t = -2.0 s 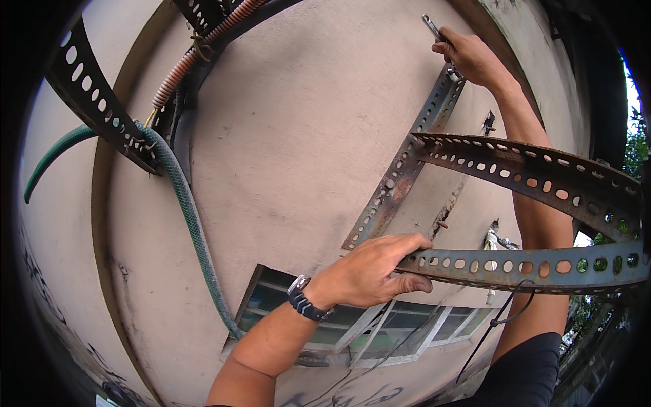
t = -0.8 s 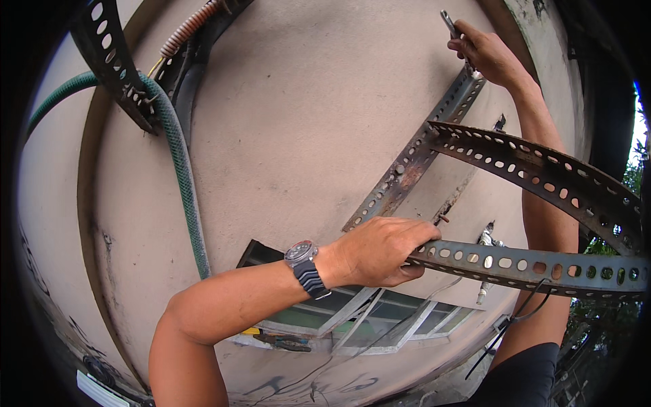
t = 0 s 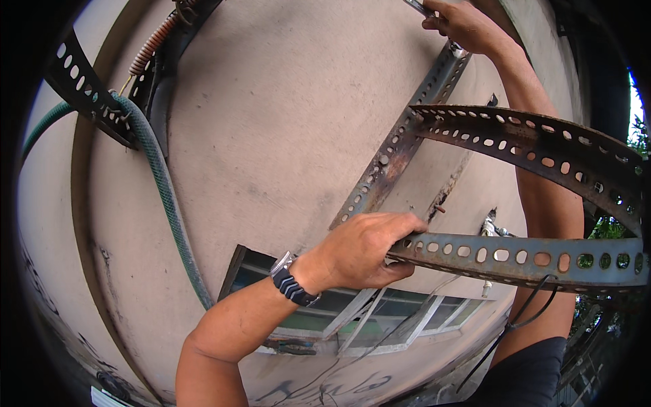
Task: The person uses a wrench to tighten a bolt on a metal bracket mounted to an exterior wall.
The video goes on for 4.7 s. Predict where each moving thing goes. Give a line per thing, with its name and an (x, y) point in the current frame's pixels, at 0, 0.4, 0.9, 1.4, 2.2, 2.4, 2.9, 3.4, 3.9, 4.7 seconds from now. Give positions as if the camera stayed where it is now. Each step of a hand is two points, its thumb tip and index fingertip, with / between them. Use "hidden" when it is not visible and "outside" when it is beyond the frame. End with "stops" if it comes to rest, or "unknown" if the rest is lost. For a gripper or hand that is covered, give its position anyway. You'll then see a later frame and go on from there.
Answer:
silver metal wrench: (434, 21) (440, 18) (457, 18) (437, 28) (449, 17) (439, 23) (464, 24) (448, 20) (441, 22) (471, 24)
right hand: (430, 22)/(435, 21) (433, 12)/(444, 14) (454, 9)/(460, 13) (435, 24)/(435, 23) (446, 10)/(455, 14) (437, 20)/(438, 19) (451, 9)/(464, 17) (445, 18)/(450, 18) (439, 20)/(444, 22) outside/(476, 4)

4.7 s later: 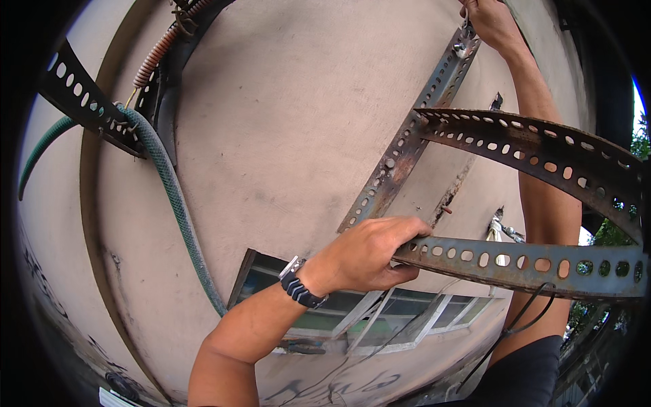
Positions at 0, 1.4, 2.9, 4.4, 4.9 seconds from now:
silver metal wrench: (467, 21) (465, 14) (440, 22) (450, 16) (438, 20)
right hand: outside/(471, 2) outside/(470, 4) (434, 13)/(440, 13) (441, 2)/outside (438, 18)/(440, 14)

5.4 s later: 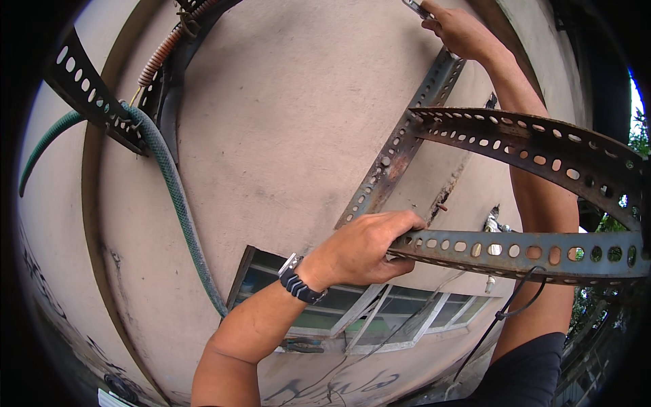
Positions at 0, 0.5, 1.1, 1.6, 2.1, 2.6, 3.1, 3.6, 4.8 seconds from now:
silver metal wrench: (432, 23) (437, 23) (458, 22) (446, 20) (467, 21) (446, 22) (455, 22) (442, 22) (441, 22)
right hand: (433, 28)/(433, 25) (440, 32)/(437, 28) (451, 12)/(461, 16) (438, 13)/(444, 11) (460, 11)/(467, 16) (442, 17)/(448, 14) (450, 11)/(459, 13) (435, 19)/(444, 17) (437, 20)/(443, 14)

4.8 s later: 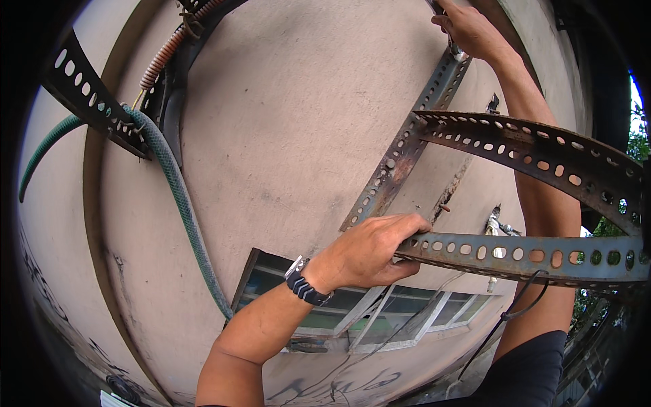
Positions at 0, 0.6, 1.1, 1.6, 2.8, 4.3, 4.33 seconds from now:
silver metal wrench: (447, 24) (442, 19) (465, 25) (444, 21) (472, 27) (456, 24) (431, 20)
right hand: (443, 22)/(449, 17) (449, 4)/(458, 5) (450, 13)/(462, 16) (436, 15)/(443, 11) (474, 14)/(476, 19) (459, 3)/(465, 8) (447, 5)/(454, 9)

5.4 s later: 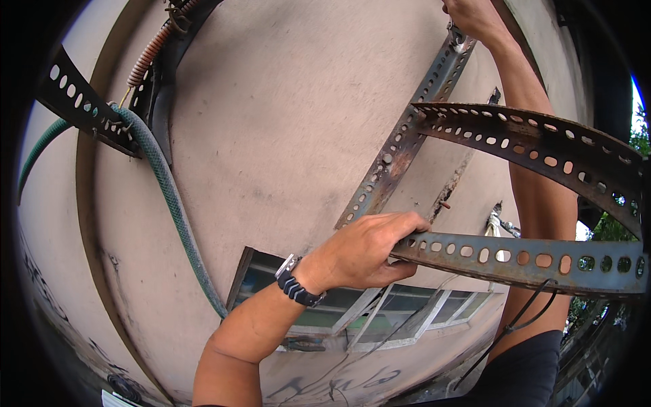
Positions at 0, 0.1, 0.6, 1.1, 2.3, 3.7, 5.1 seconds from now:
silver metal wrench: (453, 17) (458, 18) (426, 12) (456, 14) (441, 14) (434, 16) (427, 20)
left hand: (412, 265)/(425, 234) (413, 268)/(431, 234) (395, 262)/(413, 226) (398, 264)/(416, 226) (411, 265)/(423, 231) (410, 263)/(422, 230) (405, 266)/(424, 229)
right hand: outside outside/(456, 0) (418, 4)/(426, 4) outside (437, 8)/(446, 6) (430, 14)/(436, 11) (426, 15)/(431, 11)

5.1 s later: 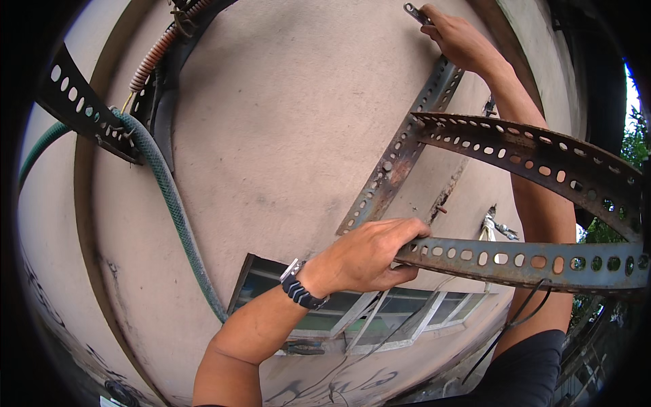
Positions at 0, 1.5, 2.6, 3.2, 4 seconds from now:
silver metal wrench: (431, 31) (465, 10) (458, 20) (437, 26) (452, 28)
right hand: (431, 25)/(435, 22) outside (459, 3)/(467, 11) (433, 25)/(439, 24) outside/(448, 1)

